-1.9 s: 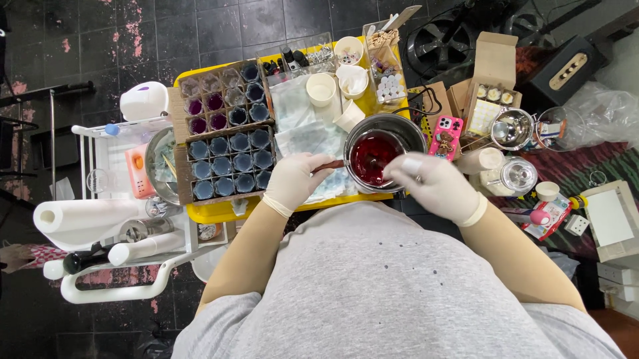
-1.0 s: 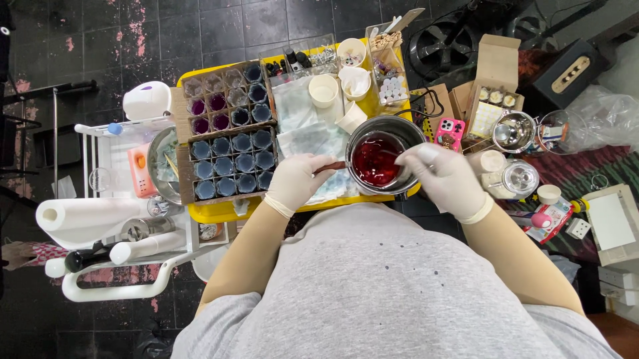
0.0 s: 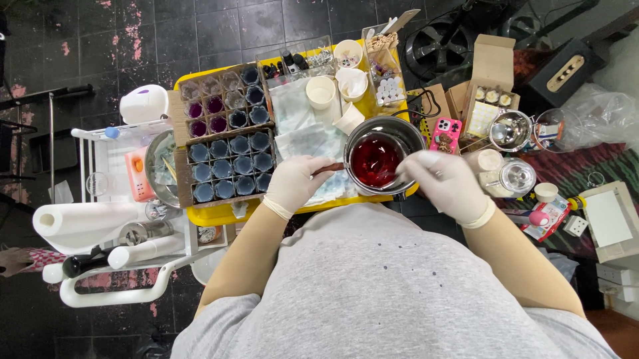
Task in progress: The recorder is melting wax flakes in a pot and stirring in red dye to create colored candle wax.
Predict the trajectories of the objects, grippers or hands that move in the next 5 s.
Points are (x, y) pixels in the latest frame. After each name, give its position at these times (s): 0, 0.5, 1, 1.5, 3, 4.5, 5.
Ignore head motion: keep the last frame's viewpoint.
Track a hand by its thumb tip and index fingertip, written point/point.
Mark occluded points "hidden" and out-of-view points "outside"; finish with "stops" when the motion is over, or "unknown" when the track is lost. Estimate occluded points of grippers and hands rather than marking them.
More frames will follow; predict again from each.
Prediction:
metal stirring spoon: (400, 176) (391, 176) (393, 164) (400, 162) (398, 175) (405, 149) (400, 158)
right hand: (408, 165)/(401, 171) (398, 173)/(391, 179) (400, 168)/(395, 171) (405, 162)/(399, 165) (402, 163)/(397, 171) (427, 136)/(417, 152) (427, 136)/(416, 151)

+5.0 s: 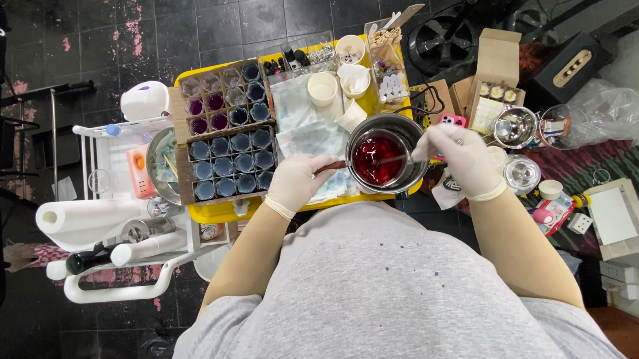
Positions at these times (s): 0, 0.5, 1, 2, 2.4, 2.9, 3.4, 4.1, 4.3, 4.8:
right hand: (430, 134)/(419, 150) (424, 141)/(414, 156) (415, 152)/(411, 162) (414, 156)/(408, 151) (408, 158)/(400, 152) (415, 159)/(407, 153) (413, 164)/(403, 160) (427, 149)/(417, 146) (431, 149)/(421, 145) (420, 157)/(411, 154)

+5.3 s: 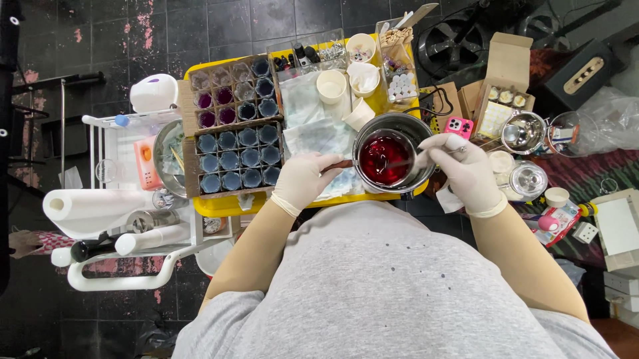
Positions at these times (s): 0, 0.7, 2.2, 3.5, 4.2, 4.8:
metal stirring spoon: (412, 158) (410, 155) (410, 150) (411, 145) (413, 157) (415, 151)
right hand: (433, 152)/(422, 148) (433, 148)/(424, 144) (434, 139)/(424, 136) stops

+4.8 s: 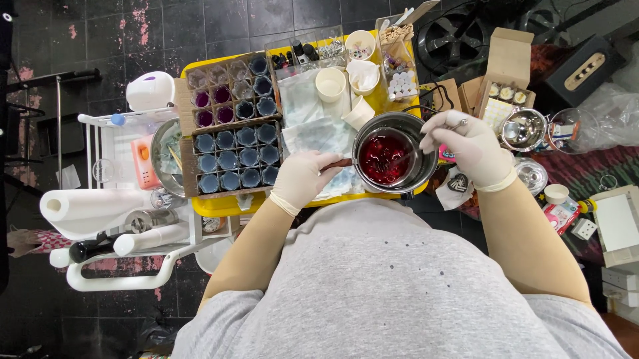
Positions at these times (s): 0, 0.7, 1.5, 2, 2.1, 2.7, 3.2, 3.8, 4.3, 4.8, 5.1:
metal stirring spoon: (415, 149) (410, 144) (414, 160) (412, 159) (420, 138) (396, 162) (404, 145) (406, 146) (404, 157) (400, 149) (408, 148)
right hand: (436, 133)/(426, 131) (433, 135)/(422, 133) (430, 141)/(420, 140) (426, 145)/(416, 144) (436, 139)/(425, 136) (407, 160)/(396, 157) (415, 150)/(404, 149) (424, 144)/(413, 144) (422, 145)/(410, 144) (417, 148)/(407, 149) (422, 144)/(410, 145)

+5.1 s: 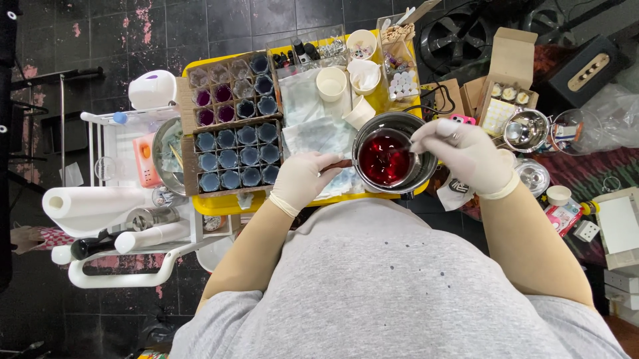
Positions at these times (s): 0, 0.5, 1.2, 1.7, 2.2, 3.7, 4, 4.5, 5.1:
metal stirring spoon: (409, 149) (406, 163) (400, 158) (416, 156) (409, 146) (412, 143) (413, 143) (411, 153) (408, 152)
right hand: (423, 145)/(411, 146) (426, 146)/(415, 145) (423, 145)/(411, 144) (433, 134)/(422, 134) (431, 135)/(421, 133) (435, 127)/(424, 125) (436, 127)/(425, 125) (433, 130)/(422, 128) (431, 129)/(421, 128)

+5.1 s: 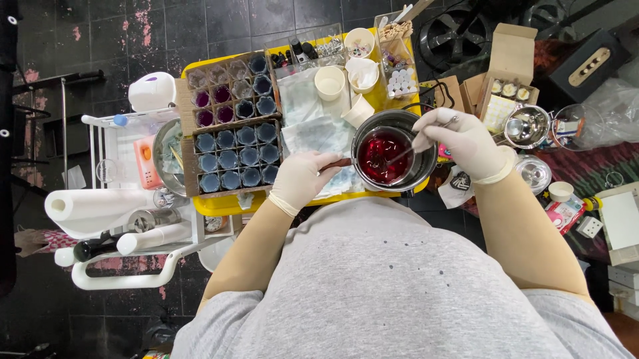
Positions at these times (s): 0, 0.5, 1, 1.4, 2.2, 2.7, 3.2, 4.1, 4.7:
metal stirring spoon: (407, 151) (411, 141) (402, 150) (406, 152) (396, 148) (399, 158) (406, 159) (406, 159) (414, 136)
right hand: (430, 127)/(421, 126) (434, 121)/(424, 120) (426, 128)/(415, 127) (427, 129)/(416, 129) (414, 137)/(403, 138) (416, 141)/(406, 141) (419, 142)/(410, 143) (422, 138)/(410, 138) (438, 124)/(426, 123)

